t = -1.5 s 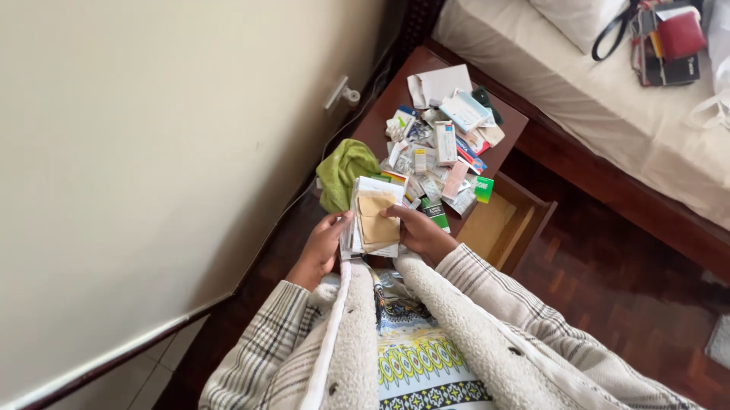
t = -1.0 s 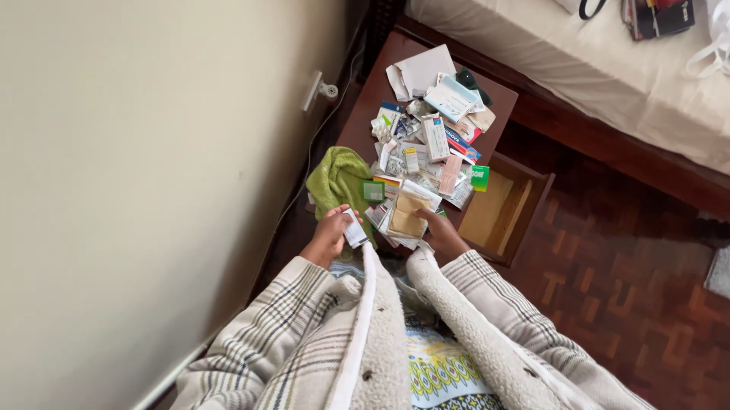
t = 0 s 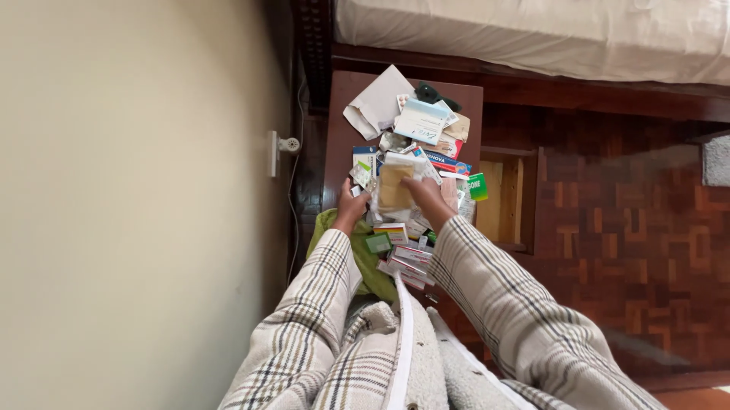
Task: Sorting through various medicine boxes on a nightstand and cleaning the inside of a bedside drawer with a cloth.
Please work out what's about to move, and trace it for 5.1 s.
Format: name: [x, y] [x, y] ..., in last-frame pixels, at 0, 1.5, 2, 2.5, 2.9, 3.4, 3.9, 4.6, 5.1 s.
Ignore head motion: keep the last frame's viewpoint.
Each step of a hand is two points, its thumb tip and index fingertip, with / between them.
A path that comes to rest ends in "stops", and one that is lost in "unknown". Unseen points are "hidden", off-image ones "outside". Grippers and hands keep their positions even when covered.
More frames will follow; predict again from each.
stack of white papers with brown envelope: [398, 186] [357, 163] [365, 165] [371, 155] stops
small white medicine box: [357, 190] [326, 160] hidden hidden hidden hidden hidden hidden hidden
tiny pale scrap: hidden hidden hidden hidden hidden hidden hidden [470, 196] [451, 199]
left hand: [369, 193]/[348, 176] [341, 166]/[318, 158] [350, 155]/[339, 143] [336, 155]/[330, 147] [329, 157]/[325, 150] [350, 181]/[342, 177] [460, 230]/[461, 214] [489, 239]/[486, 223] [495, 224]/[494, 213]
right hand: [403, 180]/[407, 184] [418, 210]/[416, 207] [414, 214]/[412, 211] [414, 215]/[410, 212] [414, 216]/[410, 213] [412, 215]/[409, 212] [460, 228]/[455, 224] [473, 211]/[475, 207] [450, 204]/[452, 199]

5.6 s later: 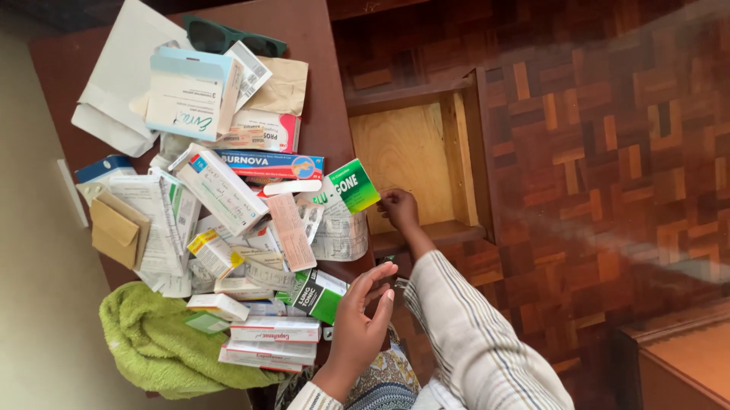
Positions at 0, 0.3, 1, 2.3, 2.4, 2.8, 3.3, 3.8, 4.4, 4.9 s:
green cloth: [160, 344] [160, 344] [177, 332] [138, 379] [116, 391] outside outside outside outside outside
tiny pale scrap: [388, 231] [397, 255] hidden hidden hidden hidden hidden hidden hidden hidden
left hand: [388, 292]/[390, 265] [396, 308]/[398, 278] [136, 350]/[63, 351] outside/[108, 403] outside outside outside outside outside outside
right hand: [379, 201]/[383, 203] [397, 253]/[401, 253] [400, 307]/[408, 290] outside outside outside [295, 370]/[294, 354] [279, 374]/[273, 361] outside outside

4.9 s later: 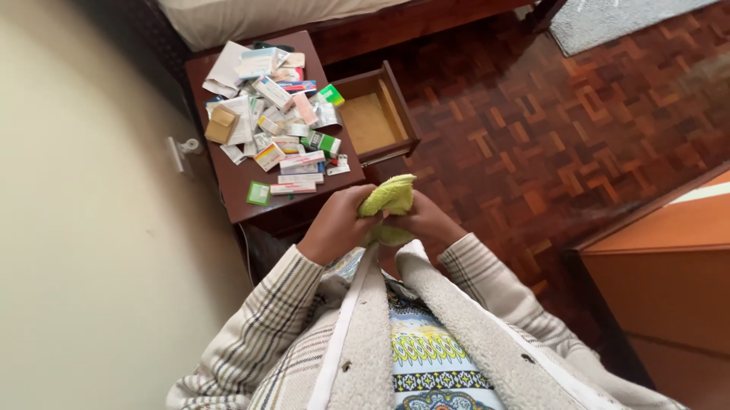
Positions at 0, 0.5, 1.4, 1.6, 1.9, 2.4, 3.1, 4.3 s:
green cloth: [389, 203] [397, 197] [454, 165] [479, 146] [530, 104] [517, 59] outside [458, 74]
left hand: [386, 219]/[384, 199] [356, 193]/[362, 174] [415, 165]/[409, 155] [451, 142]/[443, 142] [517, 92]/[508, 98] [511, 49]/[498, 60] [487, 11]/outside [465, 77]/[451, 84]
right hand: [387, 220]/[378, 195] [429, 200]/[418, 177] [503, 130]/[478, 143] [523, 122]/[503, 131] [564, 95]/[548, 103] [542, 56]/[530, 56] [481, 28]/outside [475, 61]/[444, 70]

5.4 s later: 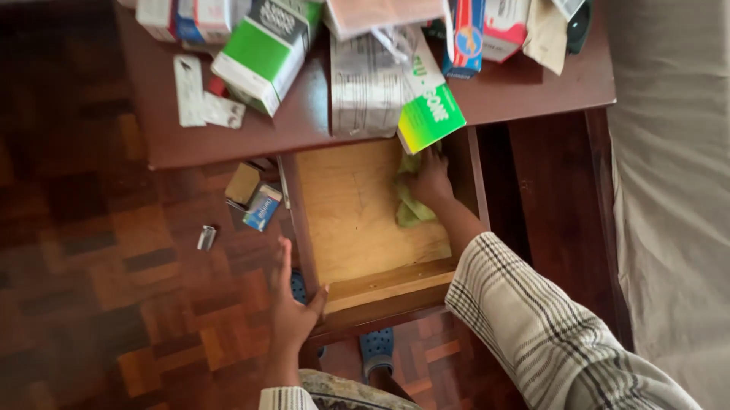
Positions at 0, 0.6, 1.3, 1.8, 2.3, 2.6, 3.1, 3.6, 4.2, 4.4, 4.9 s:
green cloth: [413, 194] [418, 192] [363, 189] [357, 192] [360, 191] [359, 187] [358, 196] [353, 187] [365, 229] [370, 205] [379, 175]
left hand: [325, 283]/[286, 241] [332, 279]/[304, 231] [333, 281]/[306, 231] [328, 281]/[304, 232] [326, 276]/[302, 227] [328, 277]/[305, 227] [326, 278]/[300, 229] [324, 276]/[297, 228] [320, 276]/[292, 229] stops
right hand: [401, 179]/[424, 139] [396, 159]/[418, 134] [324, 180]/[328, 157] [327, 188]/[312, 153] [336, 187]/[320, 164] [327, 183]/[315, 158] [337, 191]/[323, 161] [324, 186]/[306, 155] [362, 222]/[339, 209] [375, 182]/[353, 171] [355, 186]/[380, 147]

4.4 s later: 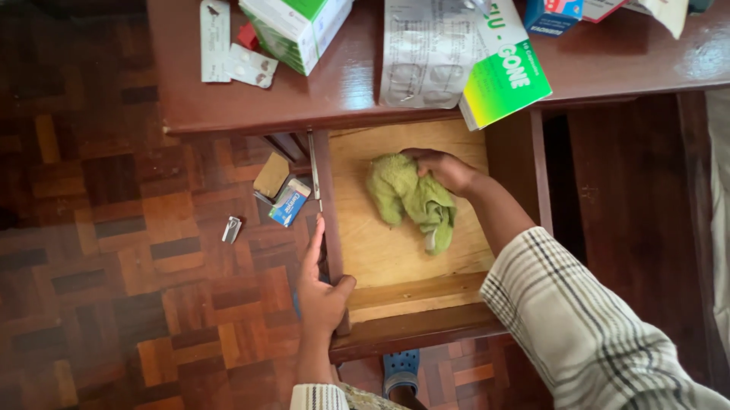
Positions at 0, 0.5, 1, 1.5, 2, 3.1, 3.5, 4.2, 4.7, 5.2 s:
green cloth: [411, 199] [424, 166] [388, 183] [408, 159] [401, 207] [436, 225] [454, 231] [377, 252] [383, 263] [408, 241]
left hand: [350, 276]/[323, 219] [352, 275]/[322, 220] [354, 280]/[329, 221] [348, 280]/[321, 224] [352, 281]/[325, 224] [347, 283]/[316, 225] [340, 279]/[308, 224] [347, 282]/[317, 229] [346, 284]/[317, 231] [343, 287]/[316, 236]
right hand: [419, 173]/[394, 160] [396, 176]/[428, 133] [350, 185]/[350, 152] [434, 174]/[394, 170] [395, 238]/[367, 203] [456, 265]/[437, 270] [460, 255]/[438, 238] [378, 284]/[354, 249] [387, 288]/[368, 286] [413, 264]/[379, 241]

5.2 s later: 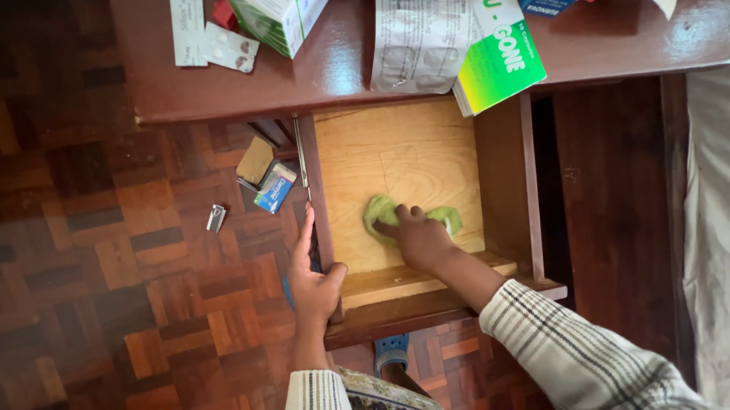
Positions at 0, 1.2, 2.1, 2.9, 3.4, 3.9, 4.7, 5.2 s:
green cloth: [405, 220] [363, 147] [349, 310] [548, 293] [507, 317] [353, 387] [477, 259] [617, 178]
left hand: [339, 263]/[312, 210] [345, 259]/[321, 201] [302, 347]/[278, 317] [414, 325]/[394, 294] [363, 337]/[329, 311] [296, 340]/[331, 317] [444, 256]/[459, 236] [519, 285]/[519, 267]
right hand: [409, 243]/[375, 220] [388, 175]/[356, 106] [331, 336]/[309, 322] [540, 319]/[528, 273] [507, 358]/[505, 302] [381, 407]/[339, 358] [510, 266]/[514, 219] [613, 200]/[636, 148]

